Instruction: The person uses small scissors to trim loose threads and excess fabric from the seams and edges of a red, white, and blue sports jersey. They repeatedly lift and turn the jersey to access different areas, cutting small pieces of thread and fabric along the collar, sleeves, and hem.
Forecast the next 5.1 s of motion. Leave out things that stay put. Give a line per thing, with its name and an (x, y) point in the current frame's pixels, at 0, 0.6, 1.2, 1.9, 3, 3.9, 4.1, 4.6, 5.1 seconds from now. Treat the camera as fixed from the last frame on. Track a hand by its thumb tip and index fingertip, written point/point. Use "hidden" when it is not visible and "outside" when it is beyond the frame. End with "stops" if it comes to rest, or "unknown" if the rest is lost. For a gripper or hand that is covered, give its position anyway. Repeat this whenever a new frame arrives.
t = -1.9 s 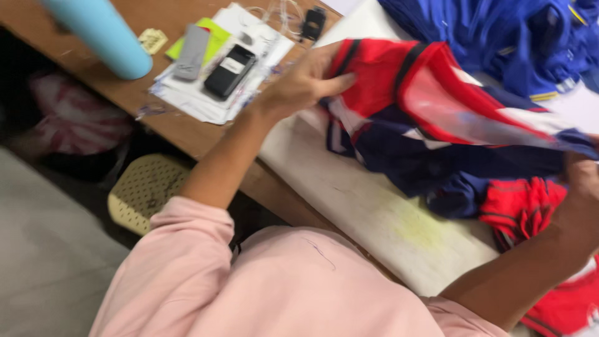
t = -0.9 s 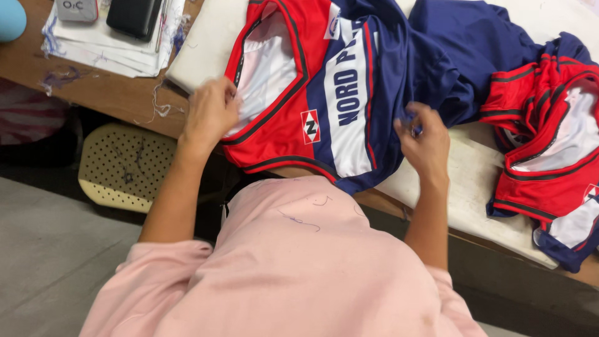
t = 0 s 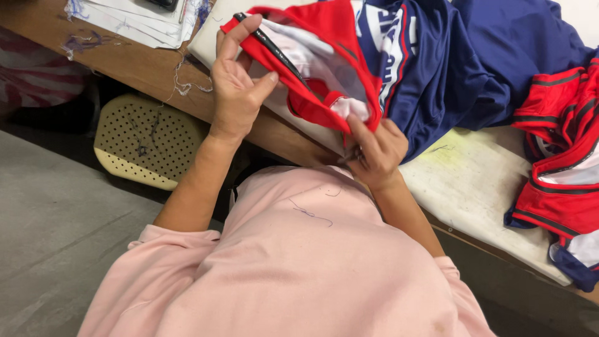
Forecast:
navy, red and white number 17 jersey: (407, 70) (411, 77) (408, 73) (428, 81) (422, 76) (430, 76) (432, 76) stops
small black thread snips: (354, 154) (362, 139) (344, 88) (391, 73) (347, 111) (368, 109) (380, 88) (373, 82) (375, 104)
left hand: (277, 77)/(260, 25) (257, 76)/(271, 34) (281, 87)/(271, 37) (313, 117)/(310, 74) (328, 105)/(327, 76) (336, 114)/(330, 92) (333, 112)/(332, 97) (332, 116)/(335, 103) (339, 114)/(335, 100)
right hand: (350, 144)/(353, 116) (331, 124)/(329, 112) (316, 88)/(317, 88) (353, 75)/(353, 69) (344, 115)/(349, 115) (340, 97)/(345, 95) (350, 99)/(344, 92) (342, 99)/(345, 97) (340, 111)/(346, 111)

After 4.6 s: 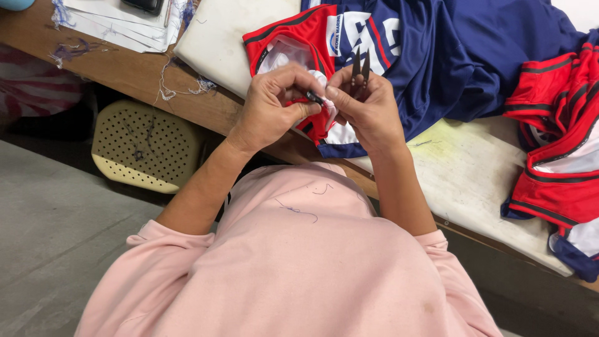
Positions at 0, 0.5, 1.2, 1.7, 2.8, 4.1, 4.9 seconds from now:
small black thread snips: (360, 70) (362, 93) (356, 117) (352, 114) stops
left hand: (320, 107)/(322, 94) (327, 105)/(322, 90) (330, 111)/(327, 100) (328, 112)/(326, 100) (327, 106)/(324, 95) (331, 108)/(328, 99) (336, 114)/(334, 106)
right hand: (329, 89)/(333, 87) (327, 102)/(334, 101) (350, 115)/(345, 123) (342, 115)/(343, 116) (346, 113)/(348, 116) (347, 114)/(349, 116) (346, 116)/(347, 122)

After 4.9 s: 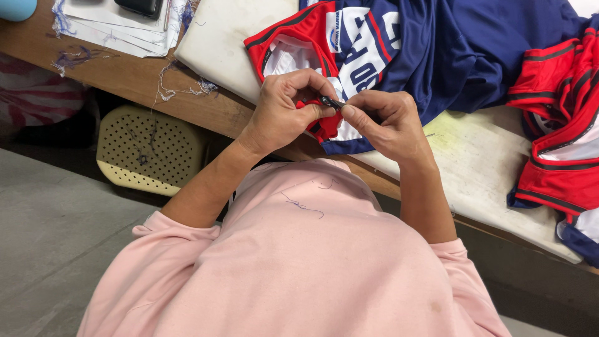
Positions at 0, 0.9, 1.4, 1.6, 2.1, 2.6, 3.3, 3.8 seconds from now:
navy, red and white number 17 jersey: (410, 58) (411, 62) (415, 65) (418, 65) (409, 68) (415, 64) (398, 92) (413, 89)
small black thread snips: (350, 108) (352, 111) (365, 103) (384, 86) (356, 117) (384, 108) (488, 143) (365, 102)
left hand: (333, 109)/(331, 100) (333, 111)/(331, 103) (333, 109)/(328, 93) (330, 108)/(324, 98) (329, 108)/(326, 102) (332, 105)/(330, 97) (242, 120)/(241, 108) (289, 64)/(302, 64)
right hand: (344, 110)/(345, 117) (346, 113)/(346, 123) (337, 104)/(342, 99) (354, 89)/(358, 96) (344, 115)/(345, 122) (374, 95)/(368, 99) (481, 142)/(495, 144) (354, 94)/(350, 88)

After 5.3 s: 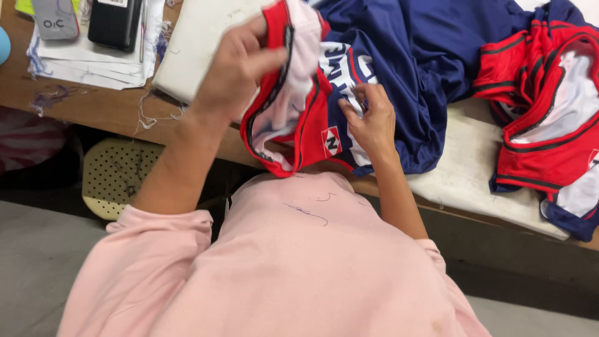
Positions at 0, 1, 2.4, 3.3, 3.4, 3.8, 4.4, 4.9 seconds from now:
navy, red and white number 17 jersey: (384, 75) (424, 109) (380, 113) (394, 116) (391, 117) (387, 132) (387, 132) (392, 136)
small black thread snips: (360, 101) hidden (398, 112) (431, 109) (407, 76) (420, 88) (439, 95) (449, 103)
left hand: (288, 56)/(306, 36) (262, 77)/(286, 63) (215, 18)/(216, 19) (320, 62)/(346, 34) (355, 58)/(390, 33) (376, 87)/(381, 87) (373, 107)/(366, 106) (370, 111)/(370, 113)
right hand: (343, 104)/(357, 94) (567, 143)/(571, 143) (386, 103)/(389, 107) (418, 99)/(425, 100) (391, 68)/(406, 65) (400, 94)/(398, 96) (401, 86)/(401, 97) (419, 91)/(420, 89)

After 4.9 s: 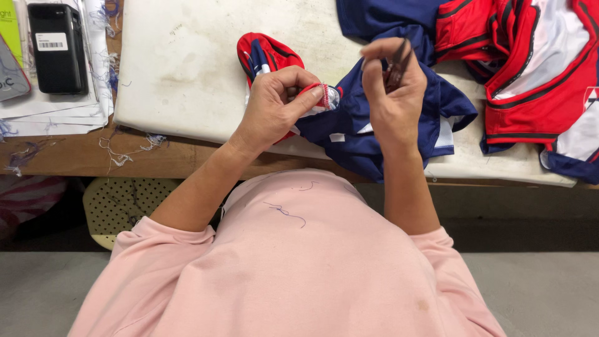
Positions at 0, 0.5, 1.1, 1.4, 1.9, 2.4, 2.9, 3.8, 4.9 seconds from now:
navy, red and white number 17 jersey: (351, 112) (360, 100) (353, 109) (357, 102) (356, 113) (346, 105) (340, 107) (344, 104) (356, 66)
small black thread snips: (397, 66) (344, 100) (375, 90) (358, 111) (370, 59) (354, 66) (340, 73) (385, 87) hidden
left hand: (322, 91)/(323, 92) (328, 94)/(329, 92) (328, 88)/(327, 82) (326, 82)/(328, 84) (321, 94)/(335, 96) (314, 74)/(330, 62) (323, 77)/(338, 56) (298, 69)/(313, 26) unknown
right hand: (363, 60)/(364, 57) (350, 98)/(350, 107) (353, 87)/(361, 84) (333, 94)/(345, 91) (355, 75)/(353, 82) (374, 43)/(375, 55) (337, 72)/(344, 82) (348, 85)/(369, 76) (506, 62)/(516, 59)

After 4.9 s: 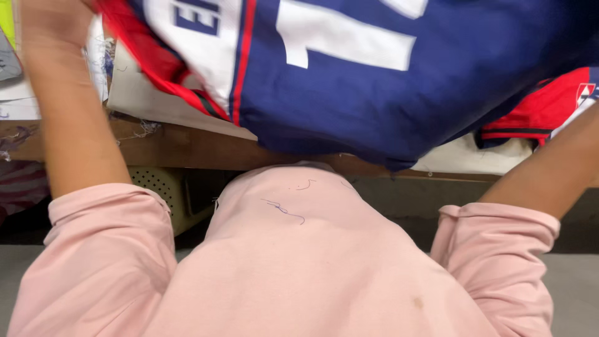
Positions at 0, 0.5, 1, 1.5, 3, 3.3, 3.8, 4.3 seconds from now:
navy, red and white number 17 jersey: (365, 66) (374, 73) (327, 27) (330, 49) (372, 54) (364, 60) (372, 40) (364, 41)
small black thread snips: hidden (405, 177) (428, 95) outside (491, 125) (500, 113) (494, 100) (309, 81)
right hand: (517, 65)/(528, 63) (405, 186)/(412, 166) (530, 83)/(541, 76) (443, 2)/outside (463, 118)/(476, 116) (468, 106)/(481, 100) (479, 89)/(489, 92) (304, 86)/(309, 77)

